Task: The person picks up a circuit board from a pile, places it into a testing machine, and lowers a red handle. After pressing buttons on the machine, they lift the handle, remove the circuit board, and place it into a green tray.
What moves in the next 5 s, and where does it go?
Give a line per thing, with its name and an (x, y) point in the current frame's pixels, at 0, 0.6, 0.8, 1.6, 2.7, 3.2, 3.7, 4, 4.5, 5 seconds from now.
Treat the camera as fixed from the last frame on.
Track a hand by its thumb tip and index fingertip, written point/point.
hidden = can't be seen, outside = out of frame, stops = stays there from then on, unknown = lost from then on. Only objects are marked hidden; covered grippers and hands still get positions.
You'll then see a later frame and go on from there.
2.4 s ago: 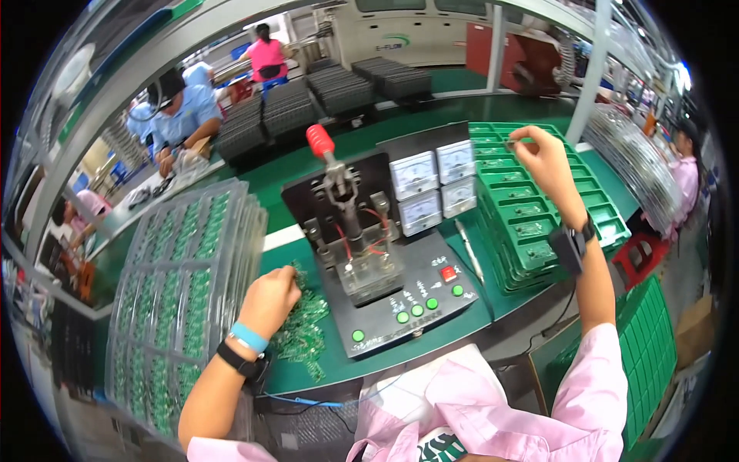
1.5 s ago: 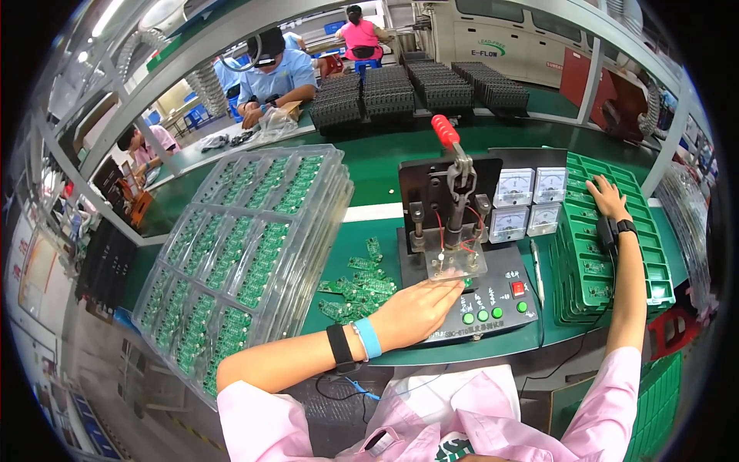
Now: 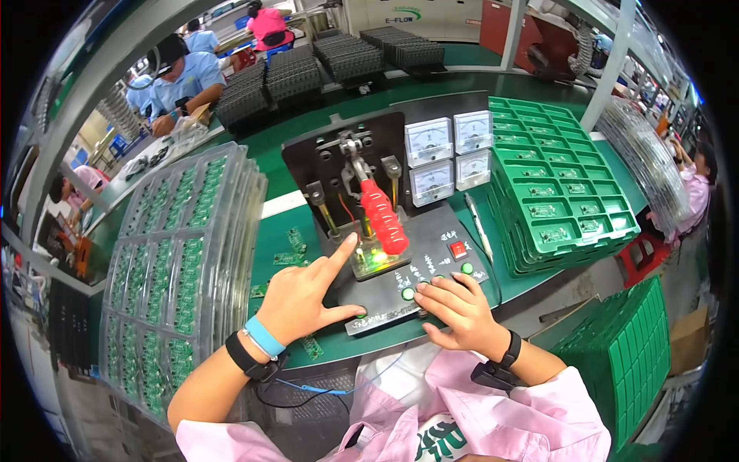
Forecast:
red clamp handle: (383, 217) (377, 116) (331, 95) (331, 95) (331, 95) (326, 97) (322, 95) (323, 94) (332, 94) (332, 94)
small green circuit board: (382, 264) (382, 264) (382, 264) (428, 251) hidden hidden hidden hidden hidden hidden
left hand: (365, 314)/(352, 240) (344, 290)/(340, 231) (292, 259)/(292, 228) (298, 255)/(304, 244) (372, 287)/(385, 258) (393, 302)/(387, 255) (400, 317)/(383, 253) (414, 314)/(390, 260) (347, 305)/(333, 266) (359, 308)/(343, 256)
right hand: (430, 321)/(420, 295) (344, 135)/(352, 44) (374, 87)/(389, 50) (449, 243)/(439, 239) (495, 41)/(494, 20) (316, 112)/(323, 96) (308, 115)/(312, 93) (321, 107)/(320, 87) (437, 287)/(427, 262) (421, 329)/(416, 307)

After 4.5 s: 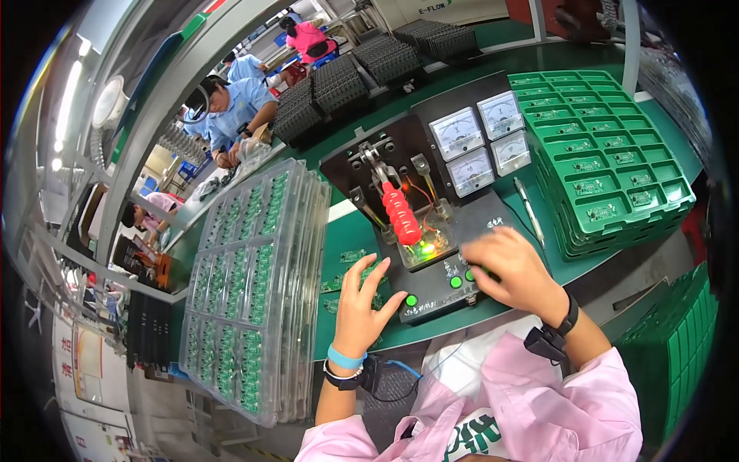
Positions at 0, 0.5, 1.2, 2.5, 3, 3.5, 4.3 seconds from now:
left hand: (402, 296)/(386, 260) (412, 298)/(394, 250) (357, 283)/(349, 261) (387, 286)/(392, 270) (446, 278)/(442, 244) (476, 280)/(443, 237) (486, 293)/(442, 243)
right hand: (484, 275)/(469, 250) (473, 317)/(465, 296) (357, 114)/(358, 81) (645, 176)/(644, 157) unknown

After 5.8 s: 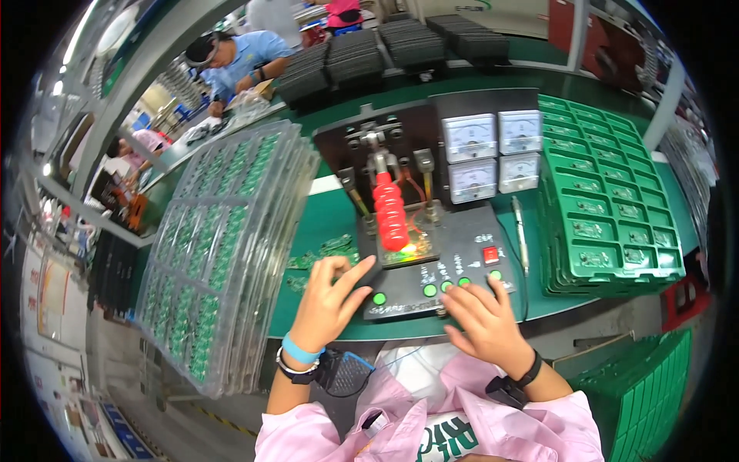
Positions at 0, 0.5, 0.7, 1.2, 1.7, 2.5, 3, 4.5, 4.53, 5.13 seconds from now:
small green circuit board: (408, 254) (408, 254) (408, 254) (408, 254) (436, 264) hidden hidden hidden hidden hidden
small green circuit board: hidden hidden hidden hidden (351, 261) (398, 250) (406, 253) stops
left hand: (372, 306)/(366, 260) (380, 310)/(375, 247) (375, 305)/(364, 251) (325, 257)/(324, 244) (343, 263)/(351, 247) (425, 304)/(408, 249) (415, 178)/(365, 100) (376, 308)/(374, 243) (379, 307)/(374, 244) (325, 259)/(323, 236)
right hand: (456, 321)/(453, 298) (442, 311)/(436, 279) (374, 203)/(360, 128) (420, 275)/(415, 272) (455, 266)/(459, 263) (645, 215)/(650, 199) (617, 221)/(620, 194) (433, 289)/(426, 256) (428, 276)/(422, 236) (409, 275)/(395, 267)

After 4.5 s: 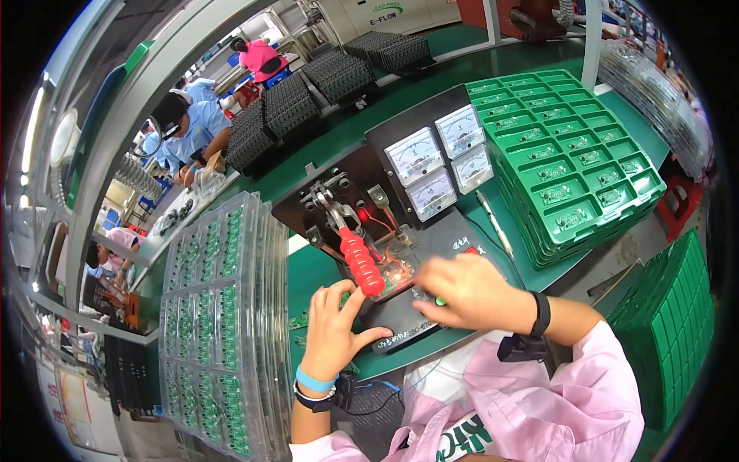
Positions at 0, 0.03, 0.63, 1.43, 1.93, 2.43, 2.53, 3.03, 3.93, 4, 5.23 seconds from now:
small green circuit board: (395, 283) (395, 283) (395, 283) (534, 177) hidden hidden hidden hidden hidden hidden hidden
small green circuit board: hidden hidden hidden (330, 295) (394, 277) stops
left hand: (384, 338)/(362, 281) (387, 337)/(362, 282) (323, 309)/(314, 289) (335, 305)/(335, 292) (406, 299)/(402, 273) (427, 311)/(395, 264) (385, 248)/(338, 194) (393, 310)/(379, 285) (380, 335)/(359, 281) (381, 334)/(359, 281) (342, 309)/(338, 298)
right hand: (430, 305)/(412, 278) (420, 296)/(402, 262) (401, 303)/(386, 300) (545, 175)/(542, 168) (591, 120)/(590, 113) (593, 118)/(593, 115) (596, 119)/(595, 115) (555, 181)/(546, 154) (456, 321)/(441, 311) (453, 320)/(440, 310) (417, 282)/(409, 277)

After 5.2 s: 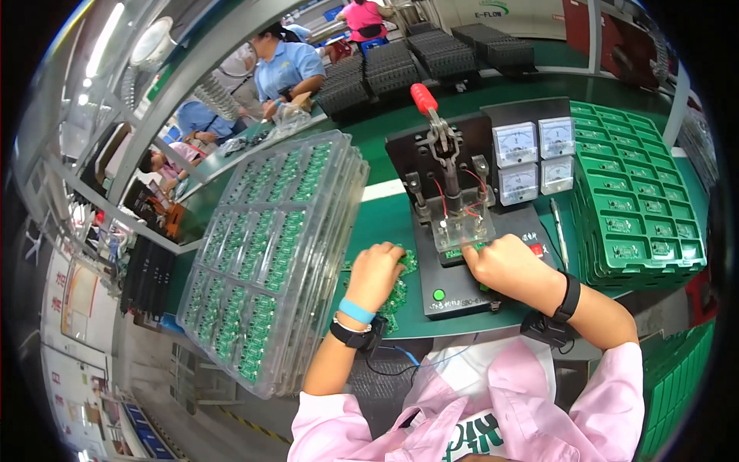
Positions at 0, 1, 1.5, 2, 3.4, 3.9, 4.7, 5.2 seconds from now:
small green circuit board: (463, 251) (672, 166) hidden hidden hidden hidden hidden hidden
small green circuit board: hidden (375, 257) (465, 243) (477, 242) (471, 238) stops
left hand: (400, 266)/(400, 254) (377, 262)/(376, 255) (464, 268)/(467, 245) (495, 278)/(478, 242) (512, 277)/(482, 232) (515, 278)/(485, 229) (517, 276)/(484, 232) (508, 269)/(482, 228)
right hand: (482, 261)/(476, 253) (670, 167)/(671, 162) (667, 165)/(667, 156) (518, 139)/(500, 112) (417, 99)/(409, 97) (420, 97)/(411, 97) stops

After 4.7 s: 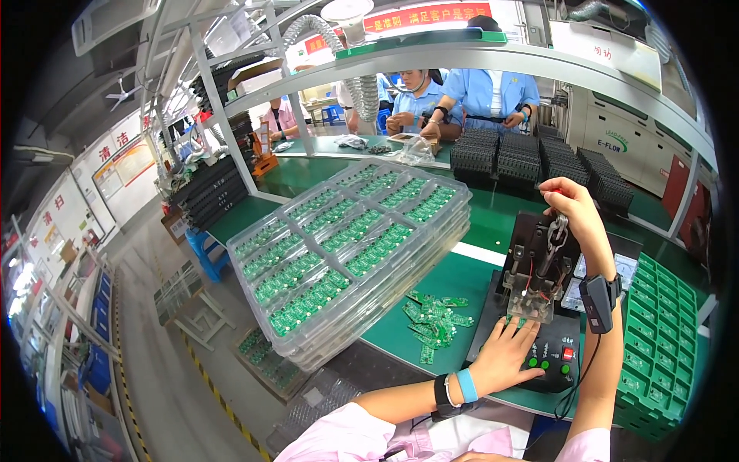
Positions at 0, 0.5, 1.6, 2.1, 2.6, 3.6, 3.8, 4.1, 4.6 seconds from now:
small green circuit board: (523, 323) (524, 321) (514, 324) (519, 325) (519, 325) (519, 325) (519, 325) (522, 329) (514, 348)
left hand: (540, 370)/(534, 322) (536, 361)/(534, 319) (520, 384)/(530, 334) (477, 347)/(490, 319) (471, 345)/(485, 309) (457, 328)/(464, 297) (439, 300)/(439, 287) (454, 305)/(459, 298) (489, 332)/(498, 325)
right hand: (546, 194)/(540, 190) (549, 192)/(541, 189) (539, 193)/(536, 187) (517, 370)/(536, 338) (507, 398)/(518, 374) (578, 215)/(594, 198) (527, 335)/(529, 322) (530, 343)/(528, 336) (533, 353)/(535, 336)

